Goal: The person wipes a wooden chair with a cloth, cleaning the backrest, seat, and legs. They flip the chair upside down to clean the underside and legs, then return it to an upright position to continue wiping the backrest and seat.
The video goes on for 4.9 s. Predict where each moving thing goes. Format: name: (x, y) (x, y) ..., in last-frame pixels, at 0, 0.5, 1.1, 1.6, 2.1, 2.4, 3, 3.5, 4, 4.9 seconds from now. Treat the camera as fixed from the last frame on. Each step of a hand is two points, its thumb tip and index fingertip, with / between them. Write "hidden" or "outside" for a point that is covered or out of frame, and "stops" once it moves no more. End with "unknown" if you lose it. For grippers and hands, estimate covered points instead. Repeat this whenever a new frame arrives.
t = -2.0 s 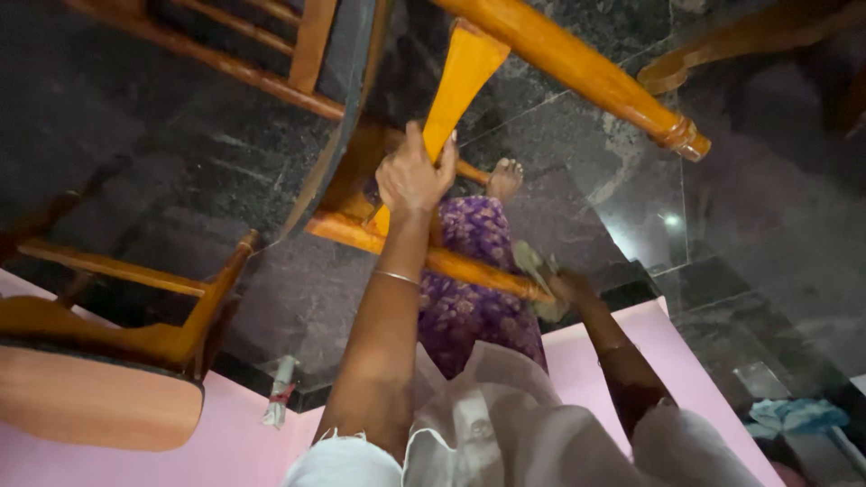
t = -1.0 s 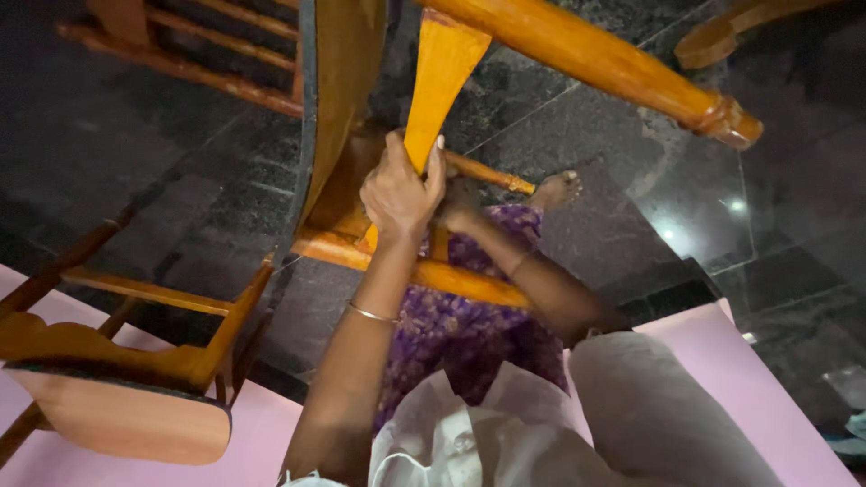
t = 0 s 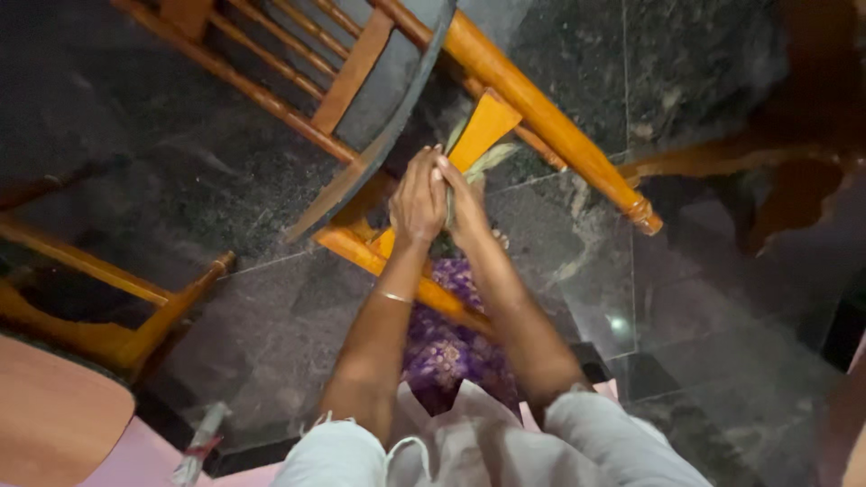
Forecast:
wooden chair with carved backrest: (399, 135) (357, 129) (380, 181) (407, 252) (450, 288) (434, 298) (420, 303) (367, 312) (346, 291) (304, 237)
olive green cloth: (474, 162) (402, 138) hidden hidden hidden hidden hidden hidden hidden (521, 196)
left hand: (439, 172)/(437, 149) (348, 183)/(341, 138) (416, 317)/(418, 266) (475, 419)/(505, 384) (476, 438)/(506, 410) outside/(524, 449) (312, 136)/(296, 113) (201, 268)/(132, 223) (162, 298)/(104, 281) (155, 284)/(107, 290)
right hand: (445, 169)/(442, 164) (409, 155)/(414, 155) (485, 246)/(484, 236) (531, 319)/(532, 298) (535, 349)/(531, 330) (533, 345)/(520, 325) (530, 376)/(519, 353) (521, 335)/(505, 316) (541, 256)/(531, 250) (508, 241)/(538, 216)

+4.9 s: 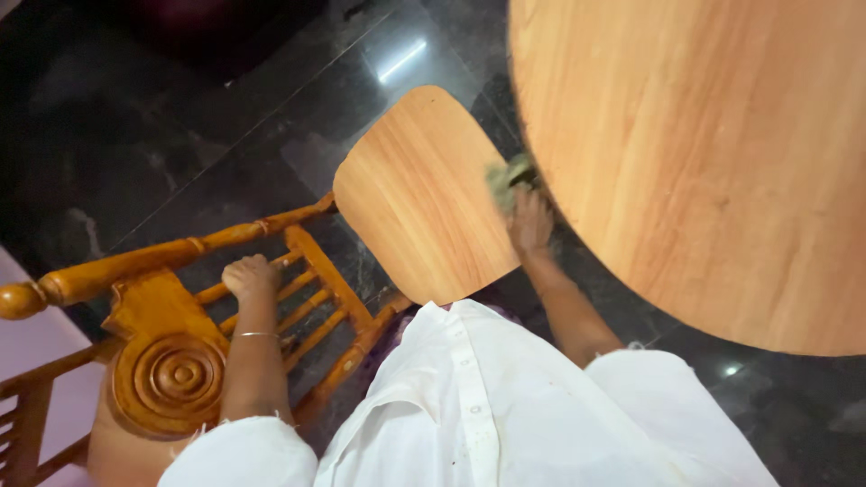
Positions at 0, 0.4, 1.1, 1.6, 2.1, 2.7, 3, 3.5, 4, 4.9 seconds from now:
wooden chair with carved backrest: (372, 237) (362, 218) (382, 160) (364, 153) (352, 164) (390, 139) (373, 114) (398, 53) outside outside
olive green cloth: (507, 180) (478, 246) (494, 245) (457, 218) (375, 303) (456, 274) (418, 234) (477, 135) outside outside
left hand: (286, 261)/(259, 269) (287, 245)/(263, 253) (330, 177)/(315, 163) outside (175, 136)/(131, 102) (202, 79)/(192, 90) outside/(170, 17) outside outside outside
right hand: (510, 217)/(523, 190) (494, 263)/(502, 235) (507, 265)/(503, 232) (476, 241)/(463, 199) (413, 362)/(391, 280) (433, 319)/(477, 282) (400, 292)/(441, 248) (465, 187)/(495, 142) (587, 11)/outside outside

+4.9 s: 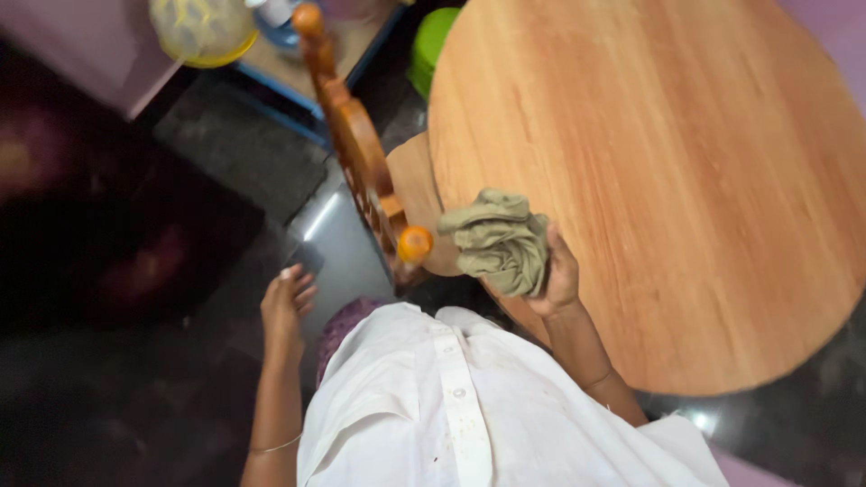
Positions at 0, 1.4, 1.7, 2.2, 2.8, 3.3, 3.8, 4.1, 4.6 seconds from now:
olive green cloth: (501, 242) outside outside outside outside (72, 470) outside outside (124, 335)
left hand: (286, 272)/(298, 268) outside outside outside outside outside outside outside outside
right hand: (557, 224)/(511, 214) outside/(289, 485) (253, 461)/(238, 473) outside outside (86, 451)/(54, 450) outside outside (120, 340)/(101, 310)

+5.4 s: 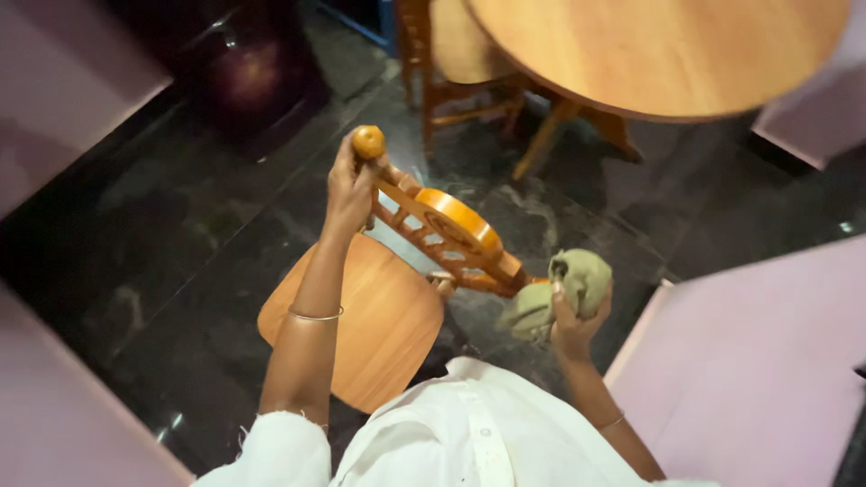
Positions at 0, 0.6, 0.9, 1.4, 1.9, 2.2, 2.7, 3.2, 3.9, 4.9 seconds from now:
wooden chair with carved backrest: (399, 277) (416, 272) (404, 247) (436, 188) (455, 132) (455, 137) (458, 121) (485, 116) (479, 121) (476, 125)
olive green cloth: (566, 288) (512, 288) (492, 231) (547, 151) (525, 101) (516, 51) (532, 18) (547, 112) (513, 115) (485, 73)
left hand: (378, 156)/(370, 128) (377, 147)/(363, 121) (417, 208)/(409, 190) (484, 161)/(462, 147) (475, 107)/(445, 100) (468, 131)/(441, 117) (471, 132)/(448, 110) (472, 85)/(443, 43) (456, 67)/(436, 31) (447, 70)/(427, 36)
right hand: (561, 288)/(587, 264) (500, 299)/(527, 273) (482, 241)/(506, 214) (535, 157)/(558, 129) (512, 105)/(533, 71) (506, 54)/(524, 19) (528, 16)/outside (546, 105)/(556, 70) (506, 123)/(515, 100) (483, 75)/(486, 59)

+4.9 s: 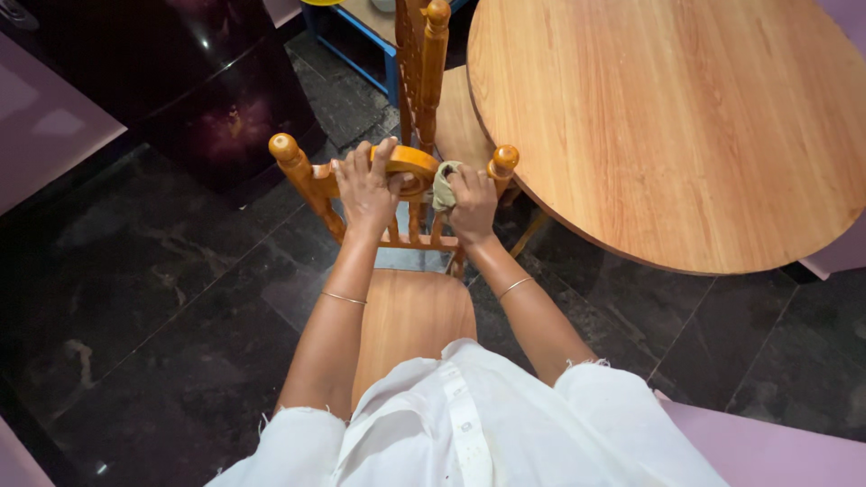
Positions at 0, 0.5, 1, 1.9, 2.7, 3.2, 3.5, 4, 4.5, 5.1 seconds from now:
wooden chair with carved backrest: (406, 257) (401, 268) (396, 265) (397, 275) (385, 263) (379, 269) (380, 274) (377, 264) (383, 261) (386, 264)
olive green cloth: (447, 187) (463, 284) (445, 273) (365, 209) (357, 229) (323, 207) (339, 228) (405, 160) (384, 164) (420, 158)
left hand: (409, 174)/(391, 140) (402, 174)/(384, 142) (391, 171)/(369, 140) (296, 180)/(304, 175) (288, 176)/(298, 178) (287, 179)/(295, 176) (289, 180)/(296, 177) (285, 179)/(293, 177) (287, 182)/(294, 178) (287, 190)/(294, 185)
right hand: (444, 188)/(450, 173) (464, 280)/(467, 261) (443, 285)/(453, 251) (362, 230)/(361, 198) (348, 254)/(360, 219) (330, 214)/(321, 198) (342, 241)/(334, 233) (355, 181)/(417, 143) (357, 164)/(367, 156) (426, 159)/(429, 151)

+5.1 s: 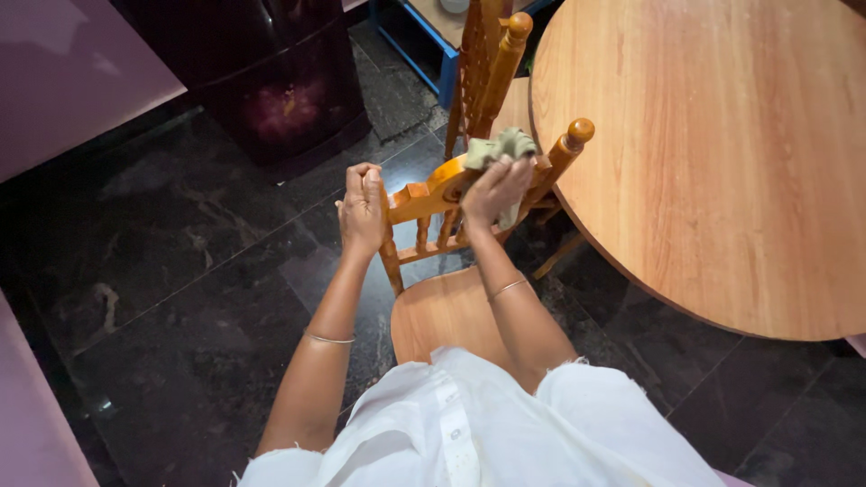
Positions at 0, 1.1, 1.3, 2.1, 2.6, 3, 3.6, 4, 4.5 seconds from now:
olive green cloth: (501, 154) (494, 195) (459, 197) (455, 208) (461, 215) (418, 214) (393, 189) (392, 232) (367, 190)
left hand: (373, 173)/(376, 169) (370, 173)/(372, 170) (371, 174)/(373, 171) (367, 173)/(368, 170) (366, 170)/(367, 167) (361, 166)/(363, 163) (364, 171)/(376, 163) (358, 166)/(377, 164) (306, 173)/(353, 153)
right hand: (508, 156)/(509, 148) (499, 202)/(522, 184) (451, 207)/(472, 188) (463, 203)/(474, 187) (465, 210)/(481, 200) (445, 189)/(452, 174) (396, 213)/(388, 186) (404, 218)/(401, 196) (353, 187)/(347, 155)

